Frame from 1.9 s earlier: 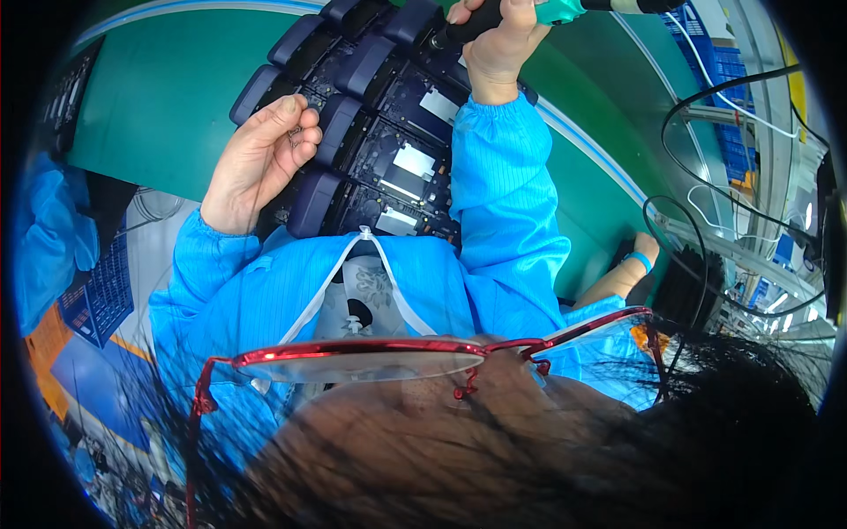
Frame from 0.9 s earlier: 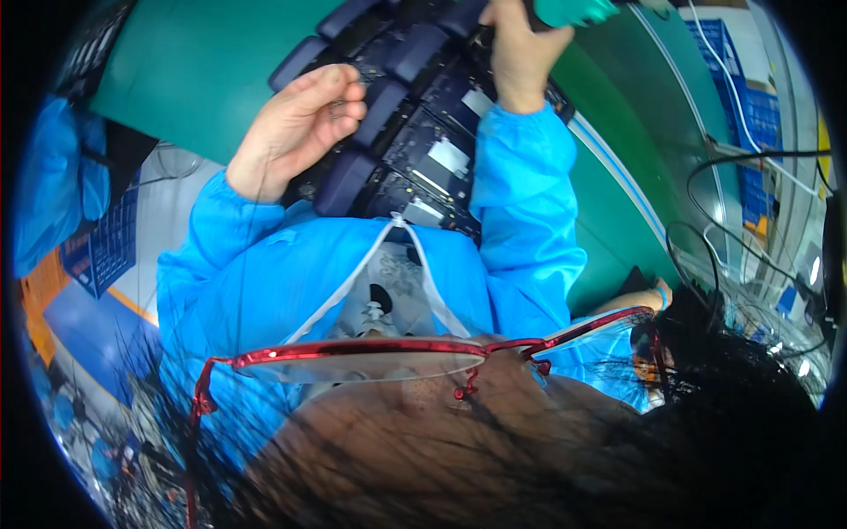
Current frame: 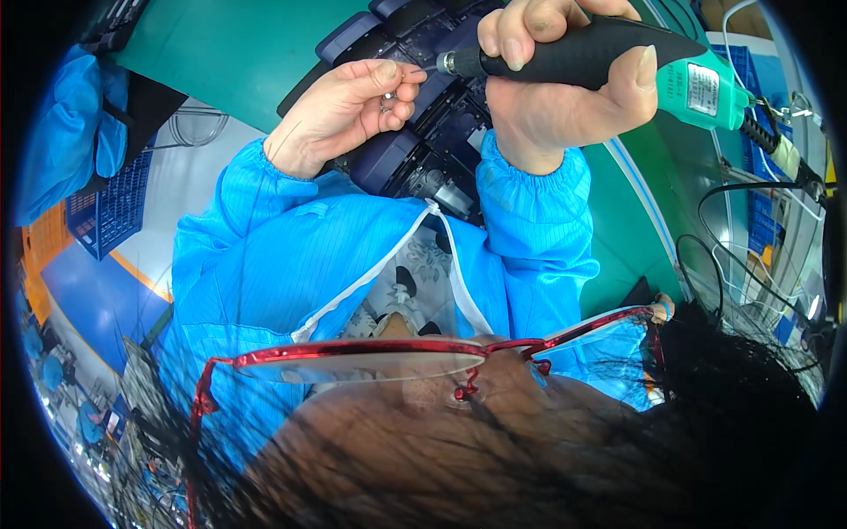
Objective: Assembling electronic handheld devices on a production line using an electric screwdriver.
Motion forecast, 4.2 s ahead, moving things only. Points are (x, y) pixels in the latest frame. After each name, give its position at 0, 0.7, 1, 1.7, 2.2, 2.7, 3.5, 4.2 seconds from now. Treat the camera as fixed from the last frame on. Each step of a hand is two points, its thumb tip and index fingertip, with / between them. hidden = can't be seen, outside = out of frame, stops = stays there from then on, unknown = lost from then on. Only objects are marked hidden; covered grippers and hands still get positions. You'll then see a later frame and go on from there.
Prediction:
green and black electric screwdriver: (602, 60) (582, 60) (580, 59) (581, 66) (617, 74) (615, 70) (579, 59) (551, 49)
bunch of small metal screws: (386, 102) (380, 103) (381, 103) (380, 103) (367, 94) (402, 100) (371, 82) (370, 88)
left hand: (395, 61)/(421, 77) (399, 58)/(416, 86) (401, 61)/(415, 90) (401, 61)/(419, 89) (381, 57)/(408, 52) (427, 59)/(440, 76) (378, 41)/(407, 45) (378, 54)/(401, 53)
right hand: (687, 80)/outside (642, 84)/outside (646, 86)/(585, 3) (645, 94)/(585, 11) (681, 82)/(635, 23) (693, 83)/(637, 15) (574, 37)/(564, 18) (518, 17)/(525, 13)

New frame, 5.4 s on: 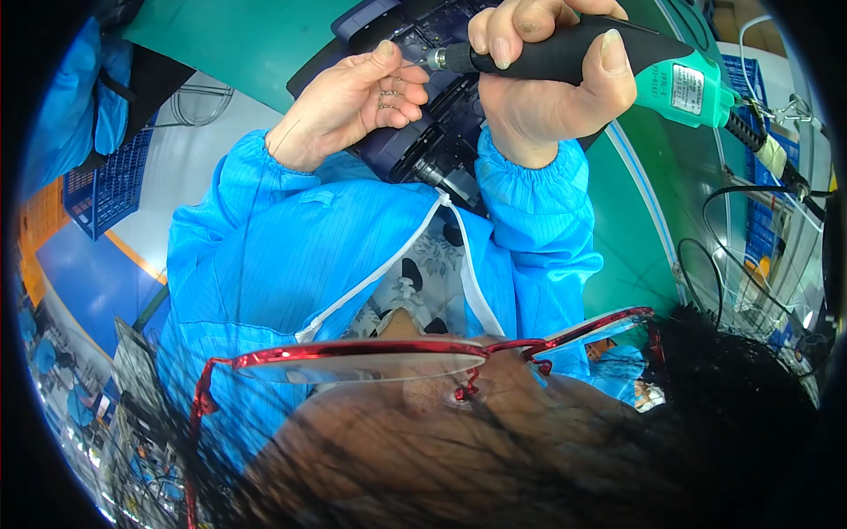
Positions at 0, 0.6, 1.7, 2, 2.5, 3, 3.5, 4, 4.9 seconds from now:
green and black electric screwdriver: (589, 56) hidden (614, 81) (590, 92) (548, 91) (531, 81) (576, 91) (561, 70) (549, 77)
bunch of small metal screws: (388, 98) (392, 98) (371, 95) (364, 96) (366, 102) (367, 112) (384, 108) (376, 110) (358, 94)
left hand: (386, 40)/(420, 79) (391, 44)/(424, 77) (379, 52)/(412, 61) (369, 55)/(396, 61) (365, 63)/(400, 66) (373, 71)/(406, 75) (369, 41)/(428, 80) (387, 60)/(415, 78) (391, 64)/(403, 85)

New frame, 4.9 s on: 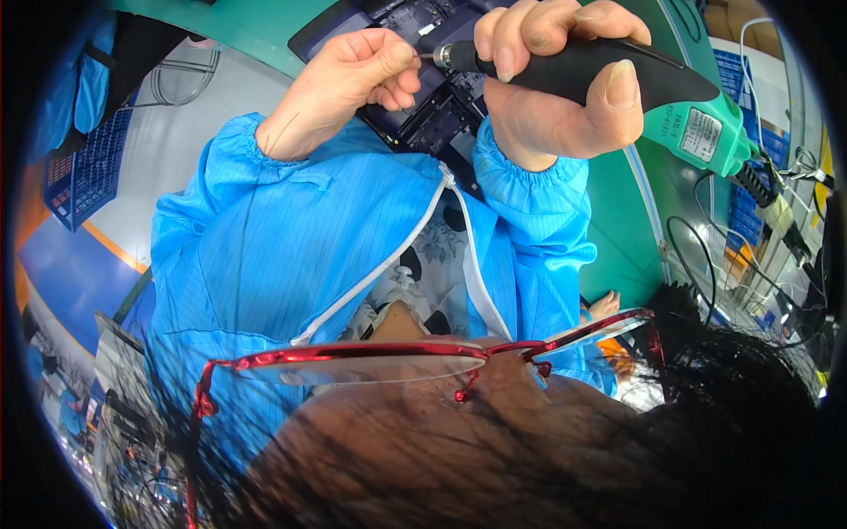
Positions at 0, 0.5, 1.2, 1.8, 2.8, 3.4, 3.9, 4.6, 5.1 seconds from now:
green and black electric screwdriver: (598, 77) (579, 109) (519, 96) (510, 62) (657, 55) (670, 72) (676, 67) (646, 57) (647, 67)
bunch of small metal screws: (366, 72) (355, 63) (360, 70) hidden hidden hidden (475, 38) hidden hidden
left hand: (406, 42)/(416, 66) (362, 25)/(387, 24) (362, 40)/(392, 32) (397, 39)/(419, 36) outside (495, 19)/(503, 23) (495, 11)/(502, 22) stops
right hand: (641, 101)/(606, 21) (576, 109)/(559, 59) (479, 90)/(481, 58) (438, 69)/(445, 52) (648, 34)/(634, 32) (682, 59)/(673, 41) (695, 60)/(687, 33) (677, 47)/(674, 29) (677, 53)/(659, 30)

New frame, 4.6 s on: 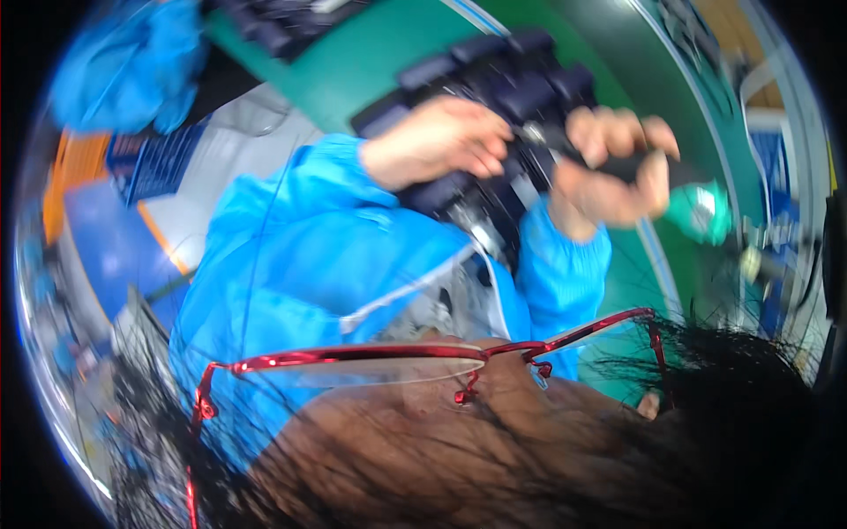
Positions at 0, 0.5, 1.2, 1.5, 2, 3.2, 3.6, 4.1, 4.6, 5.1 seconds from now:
green and black electric screwdriver: (629, 175) (635, 183) (559, 177) (211, 273) (623, 186) (608, 11) outside outside outside (564, 18)
left hand: (503, 123)/(510, 136) (510, 122)/(514, 136) (396, 119)/(414, 135) (308, 130)/(326, 149) (408, 113)/(418, 138) (437, 30)/(454, 37) (441, 17)/(451, 29) (451, 19)/(462, 29) (457, 39)/(467, 48) (439, 63)/(452, 70)
right hand: (662, 161)/(660, 141) (666, 165)/(651, 142) (627, 171)/(609, 44) (110, 292)/(93, 103) (721, 181)/(679, 51) (625, 0)/outside outside outside outside outside

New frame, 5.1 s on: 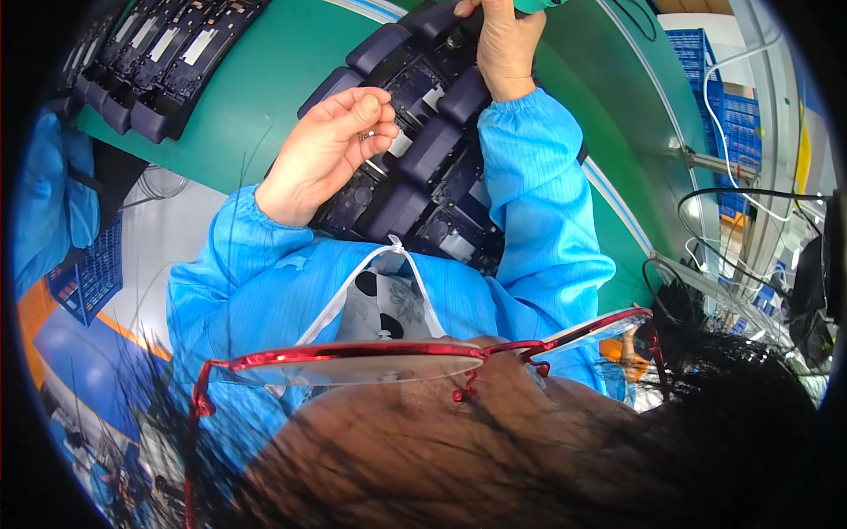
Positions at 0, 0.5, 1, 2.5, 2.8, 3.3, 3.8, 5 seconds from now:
green and black electric screwdriver: (511, 5) (549, 9) (548, 23) (539, 30) (526, 31) (518, 33) (511, 27) (564, 4)
left hand: (372, 98)/(387, 98) (302, 16)/(290, 49) outside/(340, 15) (439, 19)/(423, 33) (440, 21)/(421, 34) (440, 23)/(421, 37) (441, 25)/(425, 39) (373, 10)/(378, 15)
right hand: outside outside outside (529, 24)/outside (521, 20)/outside (510, 20)/outside (481, 8)/outside outside

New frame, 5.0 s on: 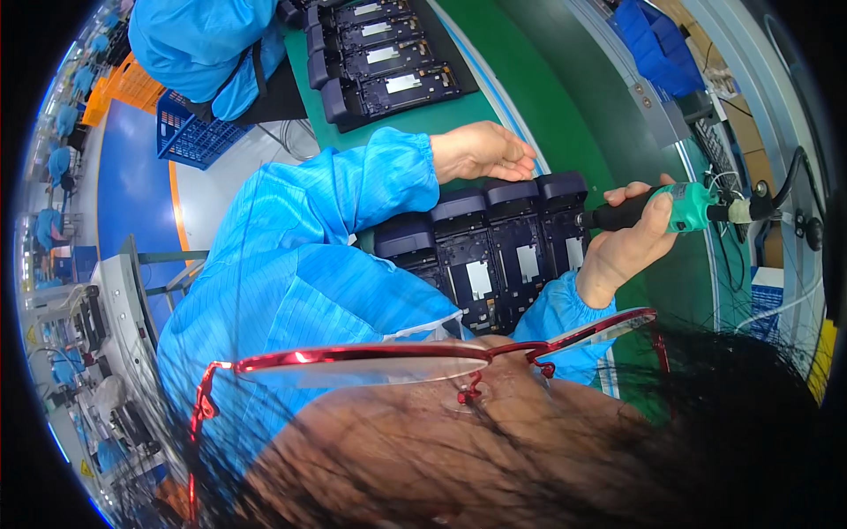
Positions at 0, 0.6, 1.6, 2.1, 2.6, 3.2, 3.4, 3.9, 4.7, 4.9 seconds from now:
green and black electric screwdriver: (651, 212) (677, 241) (674, 242) (673, 245) (673, 246) (673, 247) (675, 248) (598, 206) (568, 202) (566, 203)
left hand: (528, 149)/(530, 155) (542, 176)/(536, 187) (528, 156)/(525, 182) (529, 162)/(525, 189) (530, 168)/(526, 192) (532, 167)/(527, 194) (523, 161)/(520, 185) (460, 120)/(439, 145) (472, 145)/(459, 160) (488, 158)/(482, 174)
right hand: (669, 192)/(664, 174) (723, 248)/(703, 200) (730, 308)/(713, 213) (724, 293)/(704, 208) unknown

